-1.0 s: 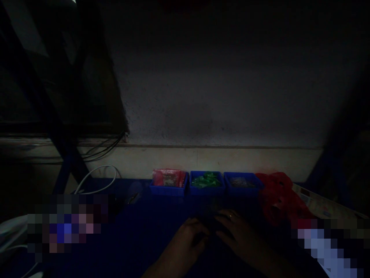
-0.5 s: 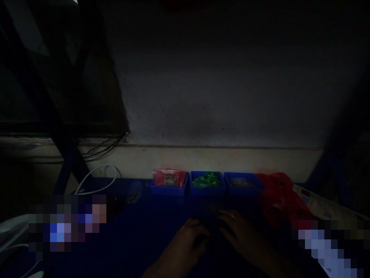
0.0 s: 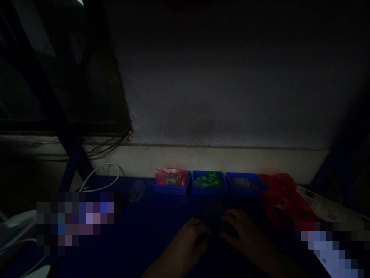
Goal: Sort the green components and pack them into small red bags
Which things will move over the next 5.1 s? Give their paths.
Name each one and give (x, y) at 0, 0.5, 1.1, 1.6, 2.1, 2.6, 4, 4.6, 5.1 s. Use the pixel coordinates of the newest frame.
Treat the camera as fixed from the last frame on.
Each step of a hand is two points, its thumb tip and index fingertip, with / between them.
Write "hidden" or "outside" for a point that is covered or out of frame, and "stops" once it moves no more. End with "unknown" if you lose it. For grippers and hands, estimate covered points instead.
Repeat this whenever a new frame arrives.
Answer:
small clear plastic bag: hidden (217, 230) (212, 229) (213, 231) (212, 228) (215, 242) (213, 232) stops
left hand: (206, 241)/(216, 242) (211, 242)/(217, 238) (213, 234)/(216, 241) (215, 232)/(218, 240) (210, 229)/(211, 236) (213, 247)/(212, 243) (213, 228)/(210, 235) (211, 223)/(207, 229) (212, 222)/(205, 234)
right hand: (224, 231)/(219, 221) (224, 231)/(222, 228) (217, 232)/(217, 241) (217, 225)/(218, 241) (217, 227)/(214, 233) (216, 235)/(218, 246) (217, 232)/(220, 239) (218, 225)/(218, 234) (224, 240)/(224, 240)

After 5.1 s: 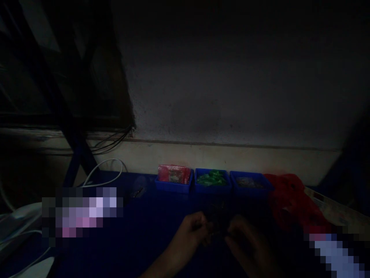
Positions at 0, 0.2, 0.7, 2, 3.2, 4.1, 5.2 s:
small clear plastic bag: (216, 229) (215, 229) (215, 233) (213, 223) (216, 222) stops
left hand: (216, 221)/(209, 233) (216, 221)/(208, 233) (221, 228)/(219, 241) (213, 222)/(211, 221) (210, 222)/(209, 220) (212, 221)/(210, 215) (212, 233)/(217, 218)
right hand: (228, 240)/(228, 240) (231, 251)/(231, 250) (214, 240)/(211, 233) (225, 227)/(215, 226) (225, 219)/(221, 215) (230, 225)/(220, 220) (224, 227)/(216, 218)

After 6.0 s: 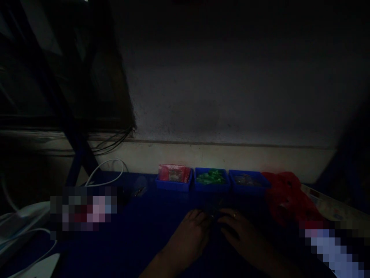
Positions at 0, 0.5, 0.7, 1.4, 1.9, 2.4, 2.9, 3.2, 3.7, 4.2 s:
small clear plastic bag: (214, 219) (216, 222) (214, 213) (218, 230) (216, 226) (218, 234) (218, 229) (220, 229) (220, 228) (219, 234)
left hand: (210, 230)/(218, 225) (207, 223)/(214, 225) (212, 221)/(212, 209) (213, 233)/(217, 233) (210, 229)/(211, 230) (217, 234)/(219, 237) (215, 224)/(215, 230) (220, 226)/(221, 233) (219, 229)/(220, 235) (218, 225)/(217, 235)
right hand: (223, 227)/(215, 221) (219, 228)/(216, 221) (219, 225)/(217, 231) (222, 228)/(225, 234) (219, 226)/(219, 231) (222, 231)/(224, 238) (222, 224)/(222, 231) (224, 225)/(223, 229) (225, 225)/(227, 232) (219, 224)/(222, 233)

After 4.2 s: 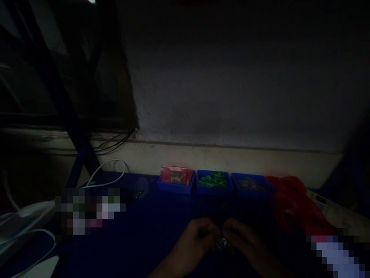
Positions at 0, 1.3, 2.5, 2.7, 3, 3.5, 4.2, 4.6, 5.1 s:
left hand: (221, 231)/(220, 241) (218, 234)/(219, 237) (213, 239)/(214, 242) (215, 234)/(217, 242) (220, 230)/(221, 241) (217, 236)/(220, 239) (218, 239)/(220, 240) (215, 245)/(218, 242) (223, 241)/(219, 222)
right hand: (223, 230)/(225, 240) (219, 238)/(221, 239) (219, 240)/(222, 247) (220, 236)/(222, 244) (222, 232)/(225, 242) (222, 237)/(224, 245) (224, 235)/(224, 242) (222, 241)/(224, 244) (223, 234)/(225, 239)

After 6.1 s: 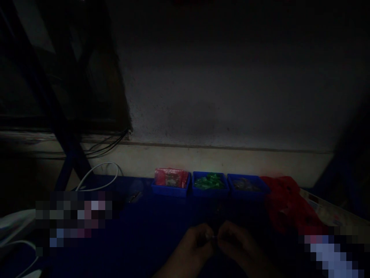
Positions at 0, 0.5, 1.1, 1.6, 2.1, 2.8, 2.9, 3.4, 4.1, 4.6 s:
small clear plastic bag: (214, 240) (217, 235) (215, 235) (216, 239) (215, 240) (212, 237) (212, 236) (214, 233) (212, 230) (217, 232)
left hand: (214, 242)/(213, 245) (216, 234)/(214, 240) (214, 231)/(214, 235) (213, 248)/(214, 243) (218, 245)/(218, 248) (211, 258)/(222, 256) (210, 260)/(222, 254) (211, 244)/(217, 244) (209, 226)/(210, 230) (218, 242)/(214, 218)
right hand: (218, 240)/(221, 245) (221, 230)/(221, 236) (220, 225)/(217, 234) (219, 230)/(216, 240) (219, 229)/(217, 240) (220, 228)/(217, 238) (221, 227)/(218, 236) (221, 227)/(218, 237) (220, 233)/(217, 243) (216, 238)/(214, 240)

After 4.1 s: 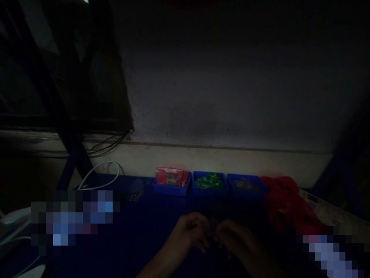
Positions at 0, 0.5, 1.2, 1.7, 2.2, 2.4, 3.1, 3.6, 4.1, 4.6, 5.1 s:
small clear plastic bag: (212, 228) (217, 230) (217, 236) (214, 235) (214, 234) (215, 234) (214, 228) (217, 222) hidden hidden hidden
left hand: (209, 224)/(210, 228) (217, 239)/(214, 217) (217, 251)/(218, 239) (213, 240)/(214, 241) (214, 239)/(214, 241) (212, 237)/(214, 241) (212, 232)/(212, 230) (211, 228)/(213, 223) (207, 243)/(217, 241) (207, 243)/(217, 243) (211, 249)/(216, 221)
right hand: (219, 231)/(216, 241) (216, 236)/(214, 238) (218, 235)/(222, 248) (217, 234)/(218, 240) (218, 230)/(218, 238) (218, 230)/(219, 237) (225, 236)/(215, 234) (231, 229)/(219, 222) (241, 204)/(238, 186) (224, 229)/(216, 218) (219, 232)/(216, 237)

